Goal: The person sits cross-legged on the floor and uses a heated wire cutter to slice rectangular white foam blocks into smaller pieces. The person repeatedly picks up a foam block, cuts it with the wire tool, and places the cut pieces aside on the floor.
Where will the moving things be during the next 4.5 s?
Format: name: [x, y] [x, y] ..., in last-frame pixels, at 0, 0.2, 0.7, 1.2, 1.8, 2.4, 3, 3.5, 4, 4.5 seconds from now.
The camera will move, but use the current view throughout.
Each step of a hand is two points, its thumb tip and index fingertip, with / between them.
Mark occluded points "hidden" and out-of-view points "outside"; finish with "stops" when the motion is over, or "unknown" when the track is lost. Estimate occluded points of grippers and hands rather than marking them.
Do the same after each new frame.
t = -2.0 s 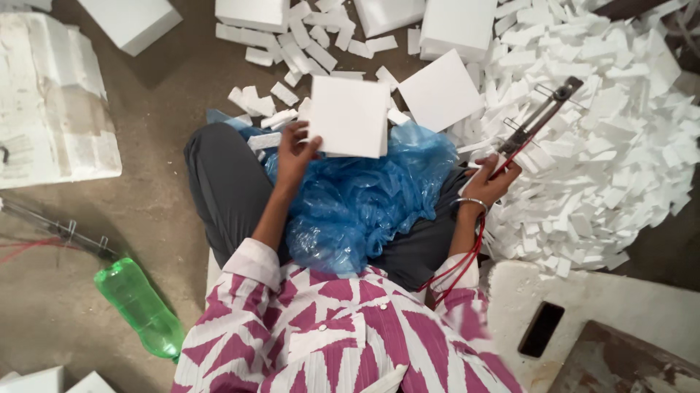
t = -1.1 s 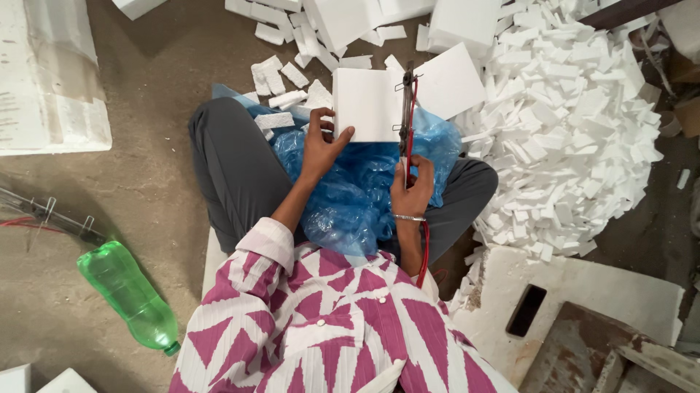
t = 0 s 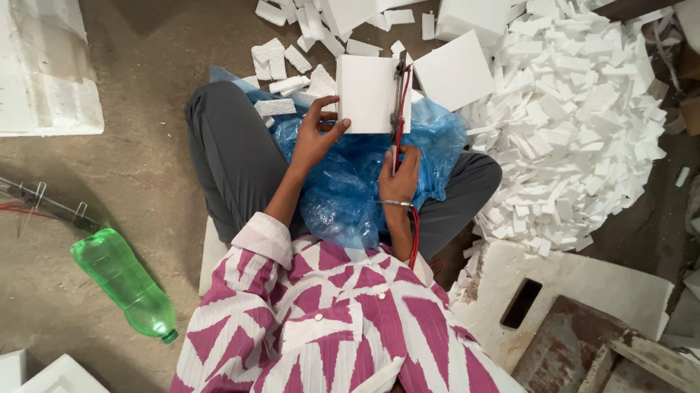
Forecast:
hot wire cutter with red cable: [399, 107] [390, 108] [373, 105] [371, 106] [506, 113] [517, 107] [416, 98] [406, 100] [398, 101] [376, 105]
square white foam block: [375, 95] [376, 95] [376, 94] [377, 92] [359, 102] [366, 88] stops
left hand: [348, 122]/[337, 98] [349, 122]/[338, 98] [350, 122]/[338, 98] [351, 121]/[337, 101] [316, 93]/[316, 78] [332, 101]/[309, 76] [342, 106]/[328, 82] stops
right hand: [388, 151]/[399, 148] [380, 151]/[390, 148] [366, 152]/[376, 148] [363, 152]/[373, 150] [478, 142]/[487, 142] [483, 141]/[488, 143] [410, 148]/[419, 145] [403, 148]/[412, 143] [392, 146]/[401, 141] [373, 149]/[383, 144]

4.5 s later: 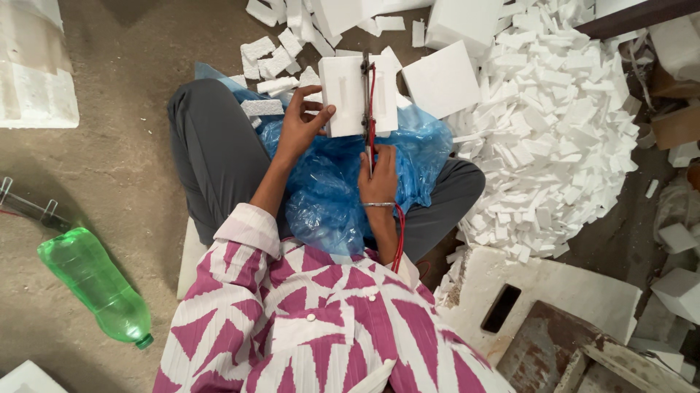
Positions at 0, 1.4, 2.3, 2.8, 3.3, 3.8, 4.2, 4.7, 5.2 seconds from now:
hot wire cutter with red cable: [367, 109] [372, 111] [519, 122] [519, 109] [522, 117] [444, 119] [405, 110] [396, 107] [388, 108]
square white foam block: [345, 10] [345, 10] [345, 10] outside [364, 97] stops
left hand: [332, 108]/[319, 88] [332, 107]/[318, 91] [305, 11]/outside outside [337, 110]/[325, 110] [342, 108]/[326, 110] [346, 111]/[327, 111] [346, 112]/[328, 112] [340, 115]/[327, 99]
right hand: [363, 152]/[373, 148] [360, 159]/[371, 154] [485, 145]/[490, 150] [483, 137]/[484, 143] [487, 145]/[490, 150] [422, 162]/[429, 163] [392, 153]/[399, 152] [387, 150]/[395, 148] [378, 148]/[386, 148]

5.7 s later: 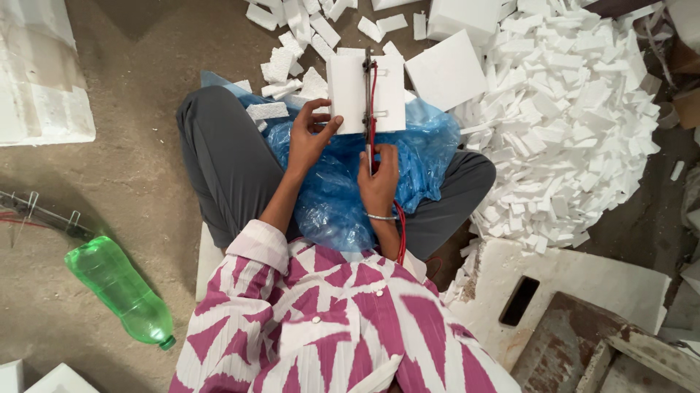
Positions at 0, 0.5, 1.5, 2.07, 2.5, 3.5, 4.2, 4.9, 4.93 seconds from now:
hot wire cutter with red cable: [369, 109] [355, 110] [516, 112] [503, 108] [412, 115] [381, 107] [355, 111] [456, 89] [472, 87]
square white foam block: [367, 95] [368, 94] [354, 112] [362, 98] stops
left hand: [340, 118]/[329, 103] [341, 119]/[329, 103] [314, 94]/[311, 78] [339, 118]/[318, 87] [339, 117]/[320, 87] [338, 119]/[320, 88] [339, 119]/[322, 88] [330, 115]/[320, 88] [324, 116]/[315, 90]
right hand: [363, 151]/[372, 149] [353, 153]/[362, 148] [481, 146]/[484, 146] [472, 144]/[474, 148] [404, 156]/[413, 154] [375, 152]/[386, 149] [353, 154]/[364, 152] [423, 147]/[430, 148] [439, 145]/[445, 146]

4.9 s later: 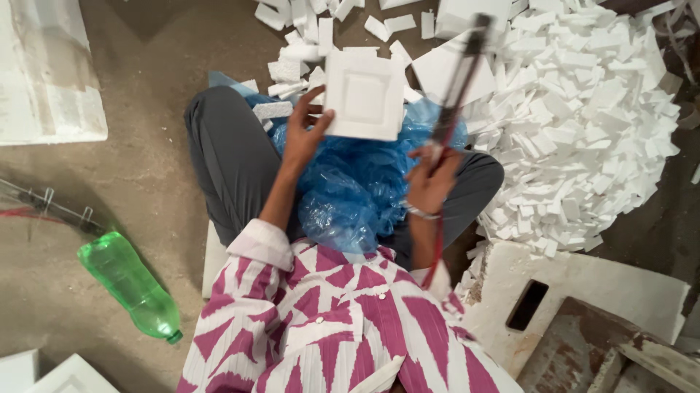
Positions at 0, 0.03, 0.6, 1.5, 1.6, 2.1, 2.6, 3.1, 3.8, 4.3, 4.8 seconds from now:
hot wire cutter with red cable: [459, 90] [475, 87] [544, 111] [561, 114] [562, 115] [512, 121] [415, 97] [408, 101] [402, 102] [389, 100] [376, 104]
square white foam block: [450, 71] [450, 71] [450, 71] [432, 42] [397, 57] [369, 82] [372, 84] stops
left hand: [333, 117]/[323, 90] [327, 118]/[318, 92] [357, 83]/[349, 58] [407, 43]/[388, 36] [372, 58]/[355, 55] [342, 98]/[327, 81] [345, 101]/[330, 83] stops
right hand: [426, 148]/[433, 149] [442, 146]/[448, 147] [501, 143]/[513, 146] [512, 142]/[525, 143] [513, 141]/[527, 141] [479, 156]/[489, 154] [404, 145]/[413, 138] [400, 146]/[408, 140] [396, 144]/[405, 137] [383, 145]/[393, 139] [372, 147]/[381, 141]

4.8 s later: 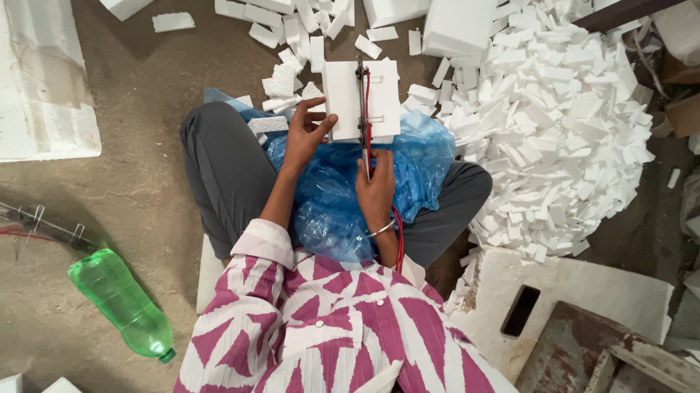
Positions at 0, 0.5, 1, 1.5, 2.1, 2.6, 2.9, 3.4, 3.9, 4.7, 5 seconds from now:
hot wire cutter with red cable: [363, 118] [354, 115] [357, 117] [479, 93] [501, 115] [481, 120] [422, 124] [389, 119] [385, 120] [376, 121] [367, 119]
square white foam block: [362, 99] [363, 98] [363, 99] [357, 107] [343, 118] [352, 109] stops
left hand: [335, 117]/[324, 99] [336, 116]/[325, 99] [337, 118]/[325, 101] [326, 121]/[316, 98] [302, 107]/[282, 86] [331, 120]/[304, 83] [337, 122]/[311, 84] [338, 124]/[311, 87] [332, 127]/[310, 94] [331, 127]/[313, 100] [331, 126]/[313, 101]
right hand: [360, 159]/[368, 153] [352, 160]/[362, 153] [354, 162]/[362, 158] [453, 145]/[463, 143] [470, 150]/[477, 152] [458, 158]/[467, 157] [414, 166]/[423, 161] [390, 161]/[400, 153] [386, 160]/[396, 152] [375, 163]/[385, 155] [367, 163]/[378, 156]

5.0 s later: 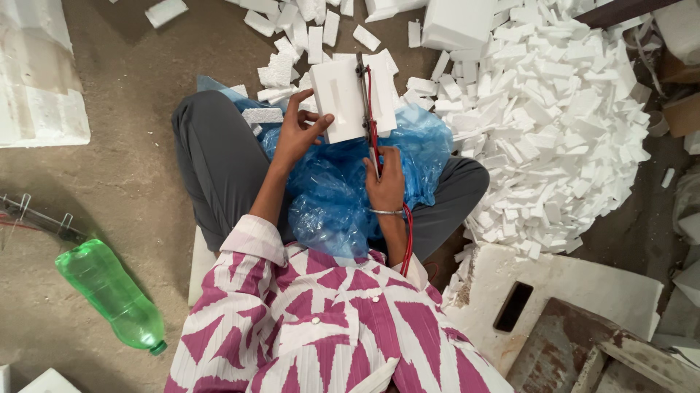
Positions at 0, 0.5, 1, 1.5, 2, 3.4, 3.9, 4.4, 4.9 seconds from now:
hot wire cutter with red cable: [367, 111] [355, 112] [343, 113] [356, 112] [537, 123] [536, 116] [416, 120] [404, 115] [396, 113]
square white foam block: [460, 15] [460, 15] [460, 15] [460, 15] [460, 15] [358, 94] [365, 97] stops
left hand: [331, 118]/[312, 91] [331, 117]/[313, 90] [330, 116]/[312, 90] [331, 115]/[313, 88] [13, 90]/outside [317, 115]/[306, 105] [338, 116]/[322, 99] [343, 119]/[325, 102] [342, 119]/[328, 103]
right hand: [366, 157]/[378, 150] [355, 159]/[367, 150] [348, 161]/[357, 153] [357, 161]/[366, 155] [500, 148]/[514, 146] [498, 144]/[503, 147] [408, 163]/[417, 158] [395, 158]/[404, 153] [387, 156]/[398, 152]

